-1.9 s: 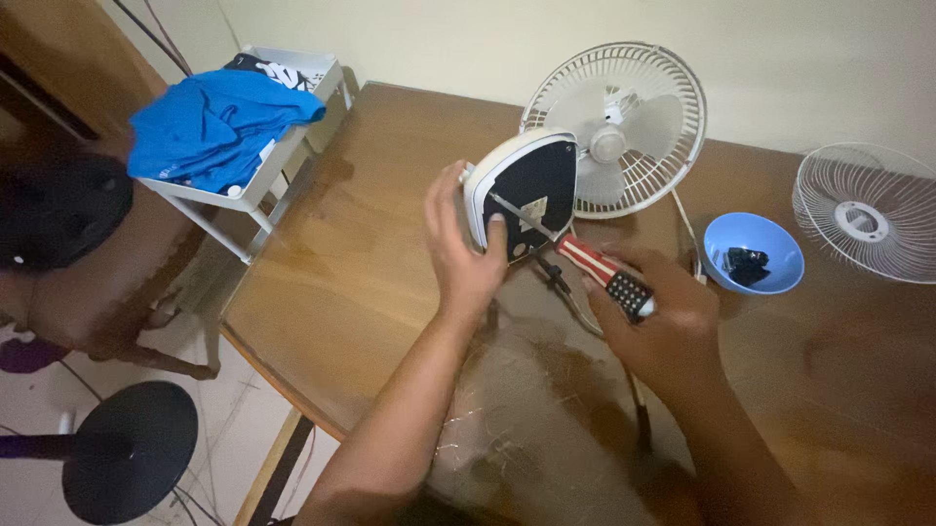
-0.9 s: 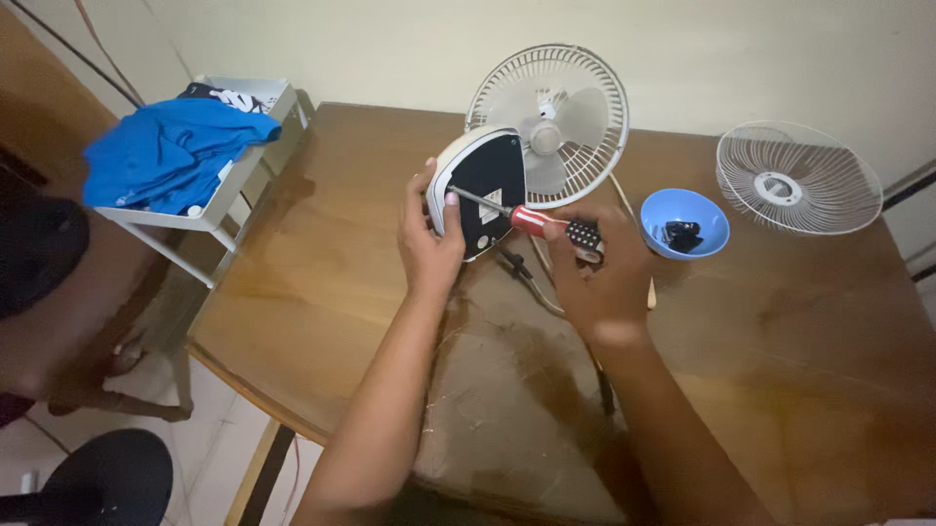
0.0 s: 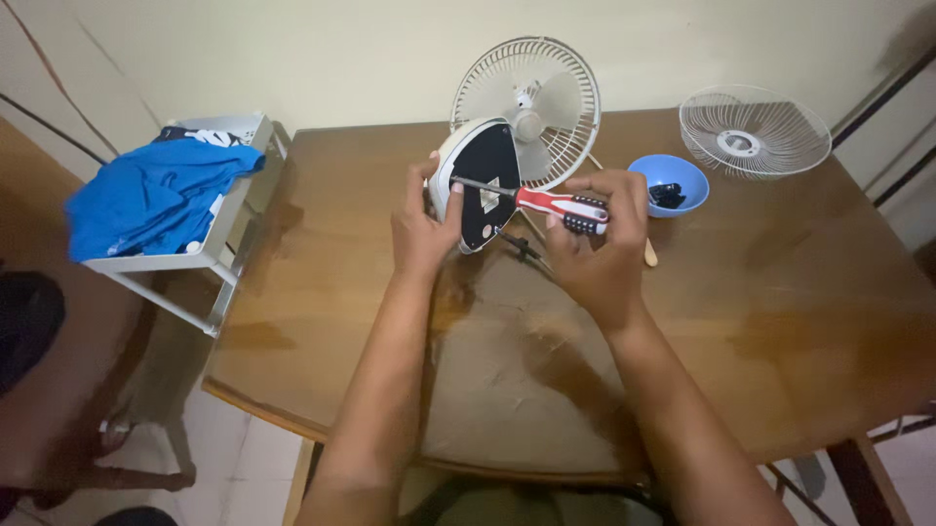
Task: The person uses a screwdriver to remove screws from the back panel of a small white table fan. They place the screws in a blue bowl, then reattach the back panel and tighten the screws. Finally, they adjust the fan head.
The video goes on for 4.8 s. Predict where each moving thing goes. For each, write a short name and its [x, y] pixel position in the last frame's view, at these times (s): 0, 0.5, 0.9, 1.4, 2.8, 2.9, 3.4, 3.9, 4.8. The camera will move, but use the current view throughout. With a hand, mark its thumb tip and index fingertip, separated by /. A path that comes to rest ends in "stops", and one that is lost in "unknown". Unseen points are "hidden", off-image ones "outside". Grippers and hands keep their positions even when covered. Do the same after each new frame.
flag-pattern screwdriver: [537, 200] [530, 206] [524, 204] [524, 200] [523, 197] stops
right hand: [556, 217]/[576, 192] [549, 222]/[566, 202] [540, 212]/[559, 198] [544, 208]/[560, 200] [541, 213]/[564, 200] [540, 202]/[556, 194] stops

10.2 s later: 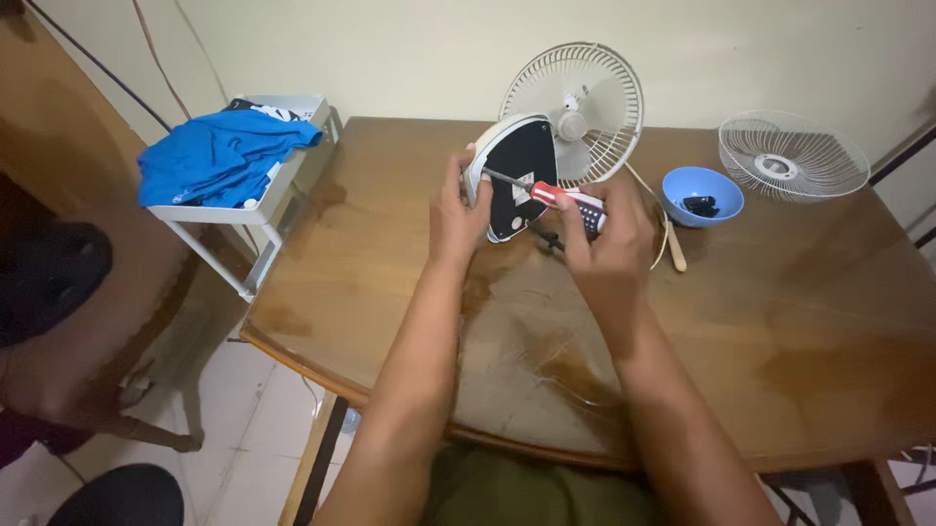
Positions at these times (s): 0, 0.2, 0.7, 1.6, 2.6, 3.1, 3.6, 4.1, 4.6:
flag-pattern screwdriver: [547, 194] [551, 190] [551, 188] [543, 196] [543, 199] [537, 201] [538, 199] [539, 202] [573, 200]
left hand: [485, 175]/[473, 146] [486, 175]/[473, 147] [483, 178]/[473, 154] [483, 175]/[472, 154] [482, 175]/[469, 157] [479, 182]/[468, 170] [480, 174]/[469, 160] [481, 177]/[468, 162] [494, 183]/[472, 149]
right hand: [563, 197]/[582, 197] [568, 205]/[590, 191] [566, 203]/[590, 182] [553, 202]/[574, 198] [554, 198]/[571, 202] [540, 214]/[554, 198] [548, 199]/[558, 197] [546, 201]/[560, 201] [586, 200]/[600, 195]

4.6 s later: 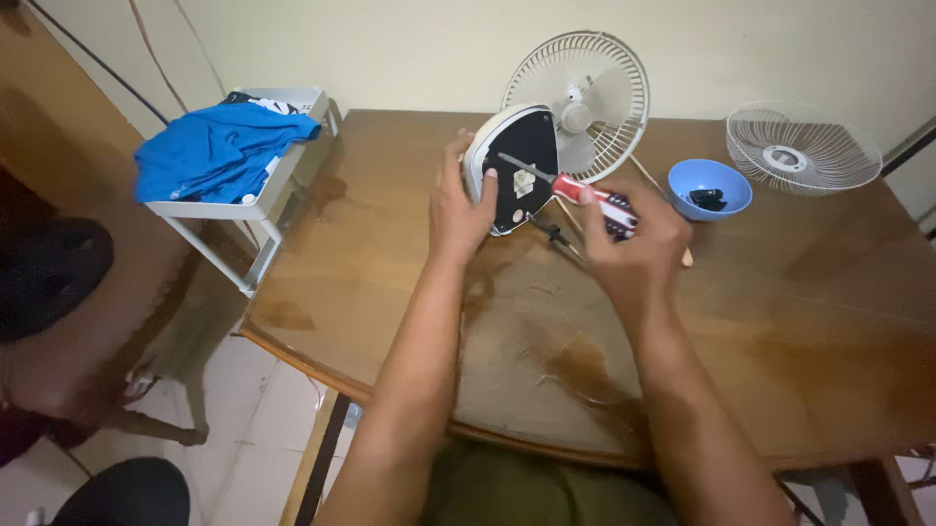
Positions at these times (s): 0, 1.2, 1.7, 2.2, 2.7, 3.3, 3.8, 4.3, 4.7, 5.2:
flag-pattern screwdriver: [572, 190] [758, 165] [746, 161] [738, 174] stops
left hand: [491, 171]/[469, 136] [662, 185]/[686, 178] [682, 190]/[689, 183] [682, 194]/[686, 193] [686, 196]/[694, 192] [693, 191]/[692, 181] [698, 179]/[697, 161] [681, 173]/[697, 166] [680, 190]/[688, 185] [691, 196]/[707, 191]
right hand: [586, 190]/[601, 185] [790, 161]/[788, 170] [774, 161]/[770, 172] [766, 176]/[760, 180] stops

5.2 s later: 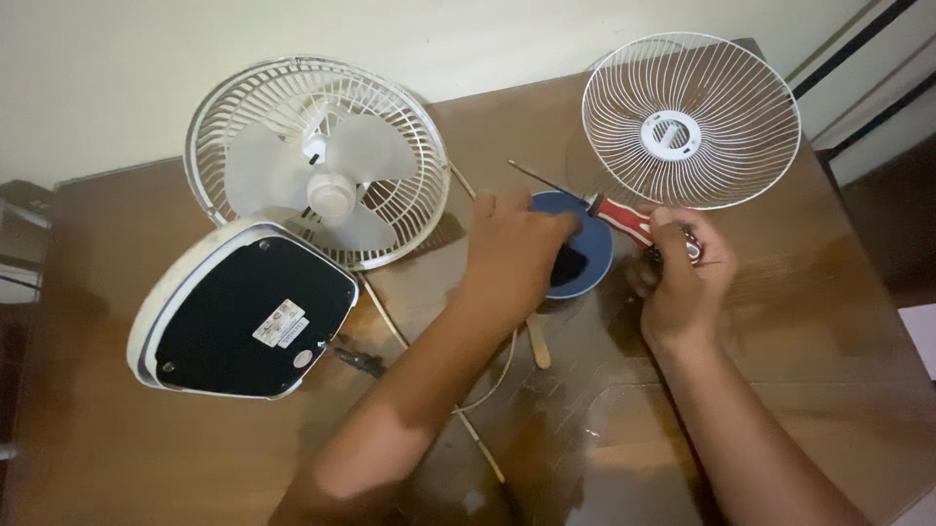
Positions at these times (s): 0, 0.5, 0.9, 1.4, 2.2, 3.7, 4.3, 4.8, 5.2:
flag-pattern screwdriver: [616, 215] [614, 214] [614, 215] [615, 213] [613, 212] [612, 212] [597, 211] [607, 205] [587, 253]
black plastic piece: [567, 264] [573, 259] [574, 258] [570, 247] [567, 234] [574, 228] [572, 230] [559, 232] [559, 232]
left hand: [550, 247]/[573, 233] [546, 240]/[550, 238] [540, 255]/[544, 245] [552, 266]/[543, 246] [542, 231]/[544, 227] [539, 246]/[540, 232] [545, 224]/[544, 227] [581, 223]/[560, 219] [423, 239]/[423, 226]
right hand: [661, 215]/[650, 220] [657, 216]/[645, 222] [657, 213]/[644, 221] [662, 213]/[649, 220] [661, 213]/[649, 217] [658, 216]/[645, 216] [636, 210]/[629, 211] [653, 208]/[643, 210] [643, 259]/[626, 248]

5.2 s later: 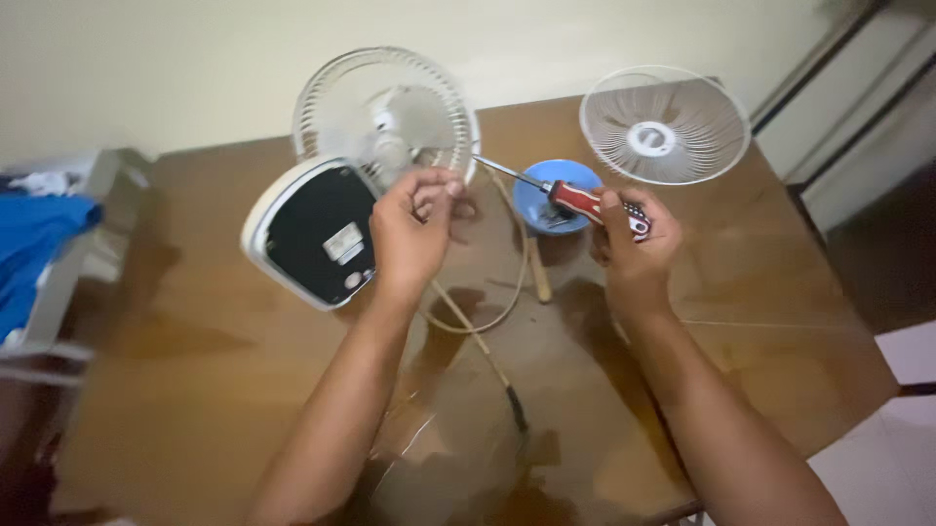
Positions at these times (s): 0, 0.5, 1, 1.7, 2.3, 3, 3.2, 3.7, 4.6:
flag-pattern screwdriver: [570, 199] [485, 245] [459, 261] [464, 270] [460, 266] [455, 271] [454, 269] [451, 265] [448, 265]
small metal screw: hidden [365, 224] [354, 227] [376, 224] [372, 224] [376, 238] stops
left hand: [455, 185]/[455, 177] [354, 221]/[365, 214] [344, 223]/[357, 217] [366, 227]/[390, 221] [373, 237]/[400, 233] [286, 258]/[288, 258] [300, 250]/[253, 228] [330, 247]/[255, 216] [314, 242]/[255, 213]
right hand: [608, 199]/[599, 198] [522, 241]/[511, 241] [489, 254]/[476, 266] [472, 288]/[478, 269] [470, 282]/[475, 263] [463, 284]/[469, 265] [464, 283]/[464, 264] [461, 281]/[464, 262] [465, 284]/[483, 250]

